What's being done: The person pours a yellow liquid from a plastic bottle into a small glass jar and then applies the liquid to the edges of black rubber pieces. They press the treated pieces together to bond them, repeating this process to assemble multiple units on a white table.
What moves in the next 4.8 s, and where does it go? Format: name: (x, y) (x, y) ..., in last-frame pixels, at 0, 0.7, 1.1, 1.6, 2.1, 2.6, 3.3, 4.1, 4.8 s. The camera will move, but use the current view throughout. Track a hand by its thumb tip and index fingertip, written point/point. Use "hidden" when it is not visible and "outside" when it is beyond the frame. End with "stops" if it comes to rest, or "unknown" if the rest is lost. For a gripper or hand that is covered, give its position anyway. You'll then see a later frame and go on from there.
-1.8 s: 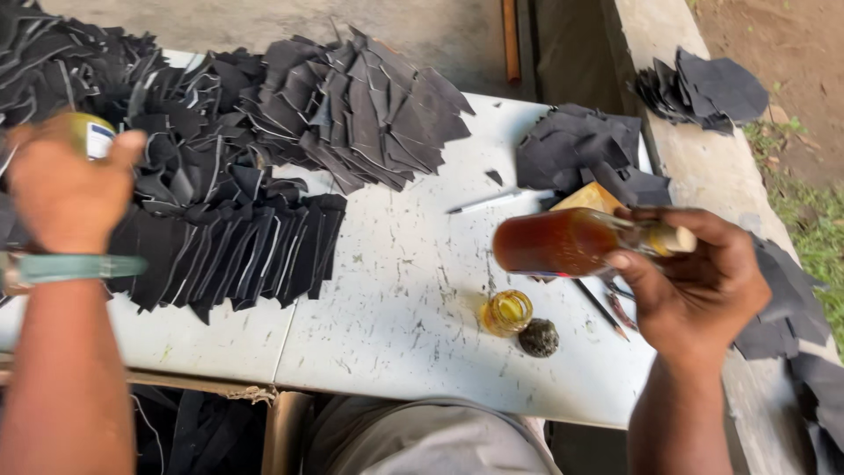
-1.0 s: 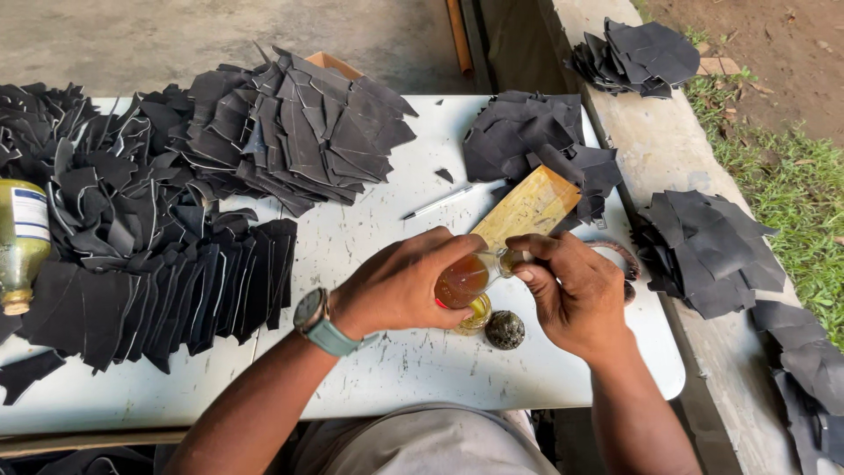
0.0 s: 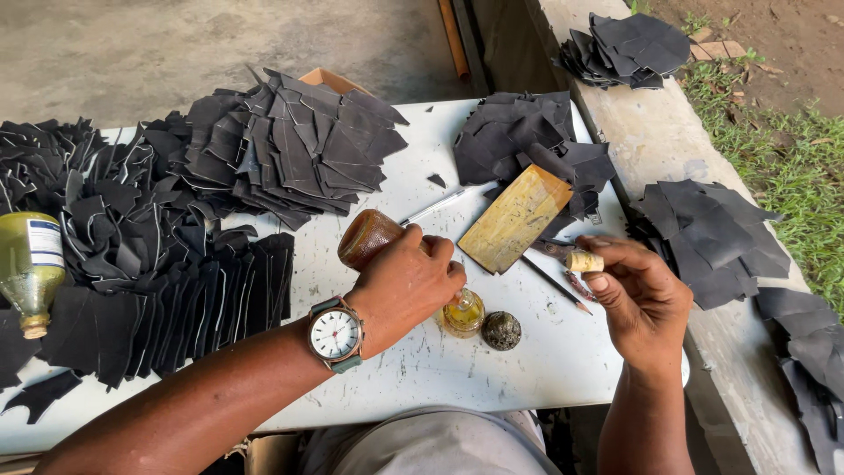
amber glue bottle with red label: (393, 257) (396, 252) (398, 251) (397, 251) (392, 259) (400, 273) (398, 272) (446, 248) (664, 136)
cork stopper: (585, 263) (572, 268) (569, 269) (562, 274) (518, 285) (485, 289) (480, 287) (505, 245) (638, 144)
left hand: (428, 288)/(443, 271) (417, 287)/(444, 263) (423, 285)/(448, 261) (421, 281)/(446, 263) (417, 276)/(437, 265) (413, 307)/(445, 260) (414, 309)/(445, 259) (457, 285)/(461, 200) (431, 326)/(420, 290)
right hand: (592, 274)/(597, 250) (578, 285)/(586, 260) (575, 286)/(584, 261) (567, 290)/(576, 264) (526, 302)/(524, 281) (483, 307)/(485, 284) (477, 307)/(478, 281) (468, 263)/(482, 226) (692, 104)/(716, 74)

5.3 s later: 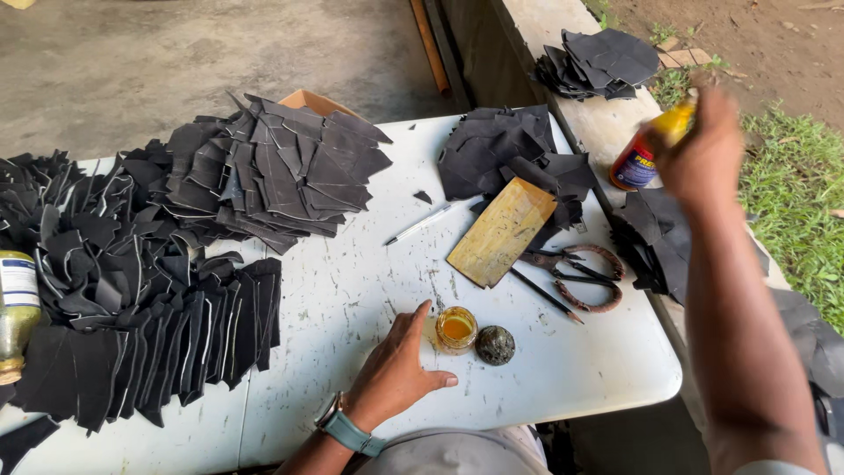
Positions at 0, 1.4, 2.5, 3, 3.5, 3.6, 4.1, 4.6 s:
small glass jar: (455, 330) (479, 310) stops
yellow rectangular tray: (501, 232) (501, 232) (501, 232) (479, 235) (540, 230) (600, 218) (656, 243) (643, 257)
white pen: (425, 222) hidden (546, 216) (548, 237) stops
left hand: (453, 382)/(423, 300) (485, 346)/(468, 294) (480, 336)/(468, 287) (458, 280)/(441, 223) (514, 303)/(490, 231) (527, 320)/(501, 236) (445, 333)/(435, 306) (201, 284)/(201, 271)
right hand: (647, 131)/(693, 92) (498, 260)/(508, 247) (558, 230)/(573, 226) (529, 275)/(544, 246) (563, 238)/(607, 185) (626, 228)/(688, 164) (675, 234)/(682, 186) (435, 374)/(435, 358)

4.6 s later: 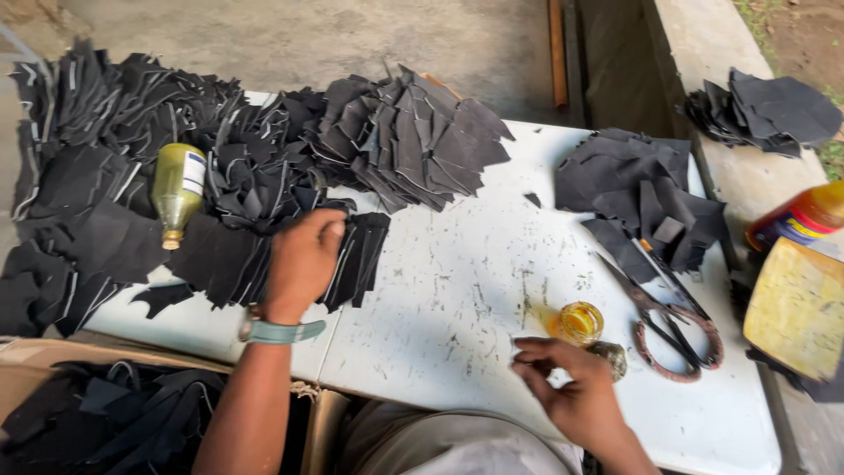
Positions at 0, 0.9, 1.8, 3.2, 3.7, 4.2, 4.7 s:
small stack of black rubber pieces: hidden (193, 241) (192, 237) (447, 308) (462, 313) (465, 324) (482, 339)
left hand: (338, 225)/(339, 213) (237, 265)/(212, 249) (197, 251)/(176, 241) (433, 296)/(427, 269) (442, 297)/(433, 282) (440, 287)/(428, 283) (454, 310)/(443, 283)
right hand: (519, 369)/(523, 354) (321, 335)/(301, 278) (334, 329)/(310, 279) (504, 291)/(499, 301) (505, 302)/(511, 304) (508, 298)/(513, 303) (523, 296)/(549, 294)

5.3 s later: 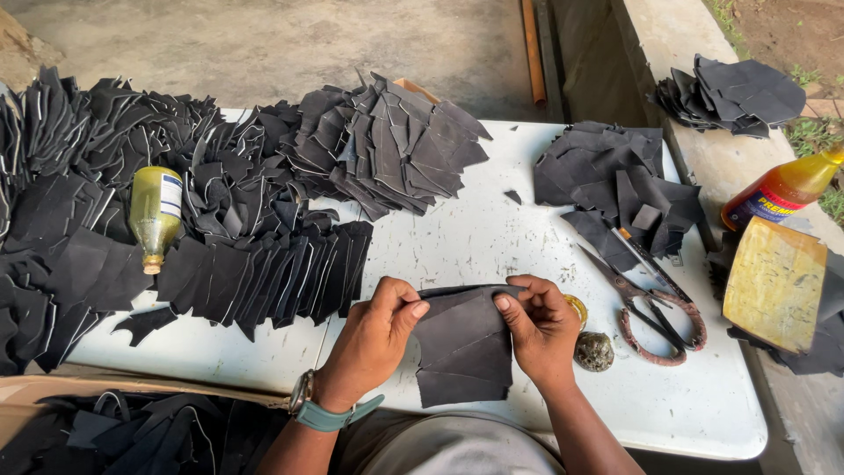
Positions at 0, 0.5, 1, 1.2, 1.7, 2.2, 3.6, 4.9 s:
small stack of black rubber pieces: (464, 342) (464, 338) (463, 343) (462, 350) (448, 315) (483, 305) (493, 321) (488, 320)
left hand: (423, 308)/(412, 300) (422, 312)/(417, 307) (443, 321)/(438, 293) (448, 325)/(447, 299) (438, 308)/(426, 293) (470, 316)/(462, 307) (478, 331)/(465, 335) (472, 332)/(460, 331)
right hand: (502, 300)/(511, 281) (501, 304)/(511, 288) (502, 303)/(510, 290) (500, 306)/(507, 295) (550, 324)/(576, 280) (547, 362)/(560, 318) (546, 343)/(564, 278) (560, 356)/(570, 315)

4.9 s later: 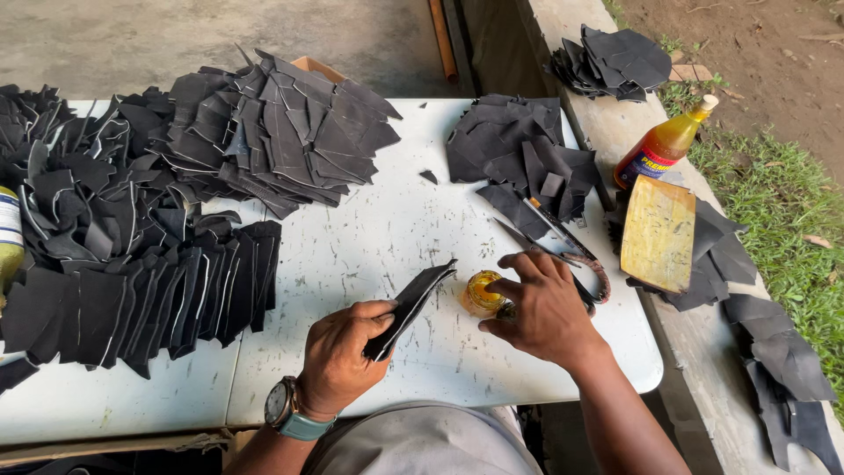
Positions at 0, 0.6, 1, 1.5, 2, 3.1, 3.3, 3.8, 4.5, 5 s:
right hand: (484, 329)/(489, 287) (504, 353)/(502, 305) (462, 360)/(465, 278) (454, 365)/(454, 304) (477, 348)/(479, 302) (449, 418)/(433, 310) (436, 421)/(425, 315) (409, 433)/(396, 352) (419, 381)/(431, 298) (412, 412)/(410, 333)

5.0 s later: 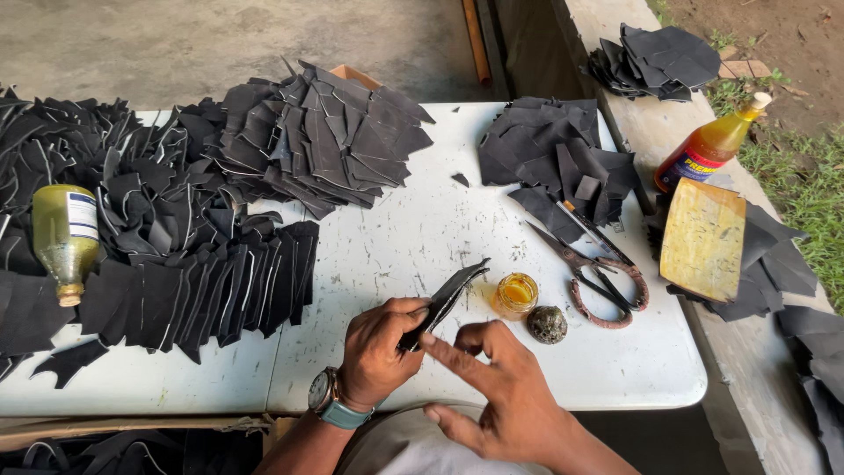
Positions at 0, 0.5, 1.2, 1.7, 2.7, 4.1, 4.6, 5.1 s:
right hand: (438, 404)/(438, 328) (452, 360)/(460, 293) (476, 332)/(491, 269) (453, 364)/(458, 312) (530, 320)/(522, 287) (466, 353)/(469, 297) (445, 384)/(443, 335) (453, 359)/(451, 306)

